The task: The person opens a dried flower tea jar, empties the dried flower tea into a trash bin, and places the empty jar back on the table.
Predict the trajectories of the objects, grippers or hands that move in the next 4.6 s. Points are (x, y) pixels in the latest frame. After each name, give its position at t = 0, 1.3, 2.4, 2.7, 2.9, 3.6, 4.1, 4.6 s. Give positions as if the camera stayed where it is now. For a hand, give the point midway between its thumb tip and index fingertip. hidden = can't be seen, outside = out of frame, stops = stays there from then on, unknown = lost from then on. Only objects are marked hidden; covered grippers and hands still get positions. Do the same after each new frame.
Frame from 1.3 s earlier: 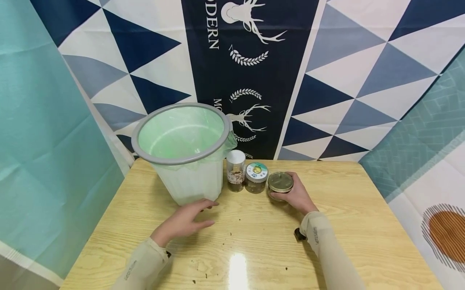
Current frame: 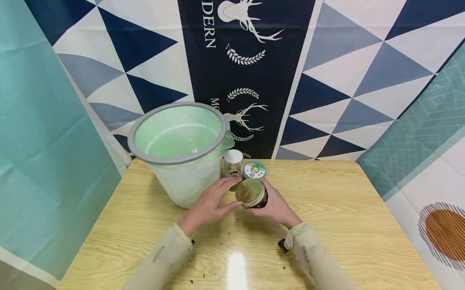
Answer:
left hand: (249, 192) (261, 192) (264, 196) (261, 191) (261, 191) (262, 189) (260, 189) (260, 193)
right hand: (257, 194) (252, 199) (254, 204) (253, 200) (252, 199) (254, 196) stops

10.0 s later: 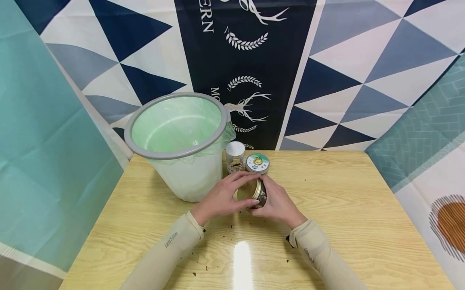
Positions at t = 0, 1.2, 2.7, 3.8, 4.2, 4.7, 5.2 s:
clear round tea jar: (260, 195) (259, 195) (262, 187) (265, 182) stops
gold metal jar lid: (250, 192) (250, 192) (235, 188) (229, 207) stops
dark dried flower tea: (262, 198) (261, 197) (261, 185) (264, 181) stops
left hand: (266, 189) (264, 183) (249, 188) (240, 207) (238, 208) stops
right hand: (258, 193) (259, 194) (266, 188) (268, 182) stops

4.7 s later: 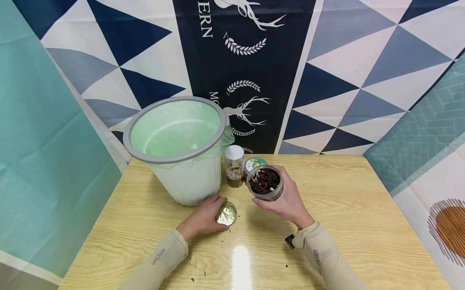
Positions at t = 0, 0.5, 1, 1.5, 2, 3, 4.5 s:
clear round tea jar: (265, 183) (265, 183) (268, 181) (268, 180) (268, 171) (234, 105) (199, 84)
dark dried flower tea: (264, 181) (265, 181) (267, 178) (268, 178) (267, 170) (233, 105) (200, 90)
left hand: (236, 214) (236, 214) (229, 189) (154, 143) (148, 153) (148, 140) (146, 122)
right hand: (267, 183) (267, 183) (269, 180) (269, 180) (270, 171) (235, 107) (206, 85)

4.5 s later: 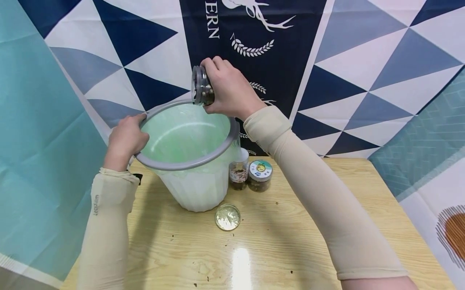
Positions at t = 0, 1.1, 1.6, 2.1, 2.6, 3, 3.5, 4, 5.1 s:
dark dried flower tea: (206, 91) (207, 93) (203, 101) (209, 95) (209, 94) (208, 95) (208, 95) (210, 95) (206, 95)
right hand: (212, 87) (214, 84) (215, 84) (215, 84) (212, 75) (214, 69) (213, 71) (213, 69) (212, 62)

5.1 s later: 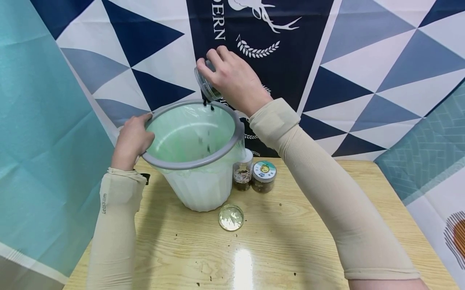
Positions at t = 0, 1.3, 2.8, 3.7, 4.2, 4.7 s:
clear round tea jar: (209, 80) (202, 78) (216, 91) (265, 139) (287, 161) (310, 157)
left hand: (155, 123) (155, 123) (161, 108) (256, 167) (275, 180) (301, 170)
right hand: (218, 63) (207, 65) (217, 91) (266, 138) (289, 160) (314, 155)

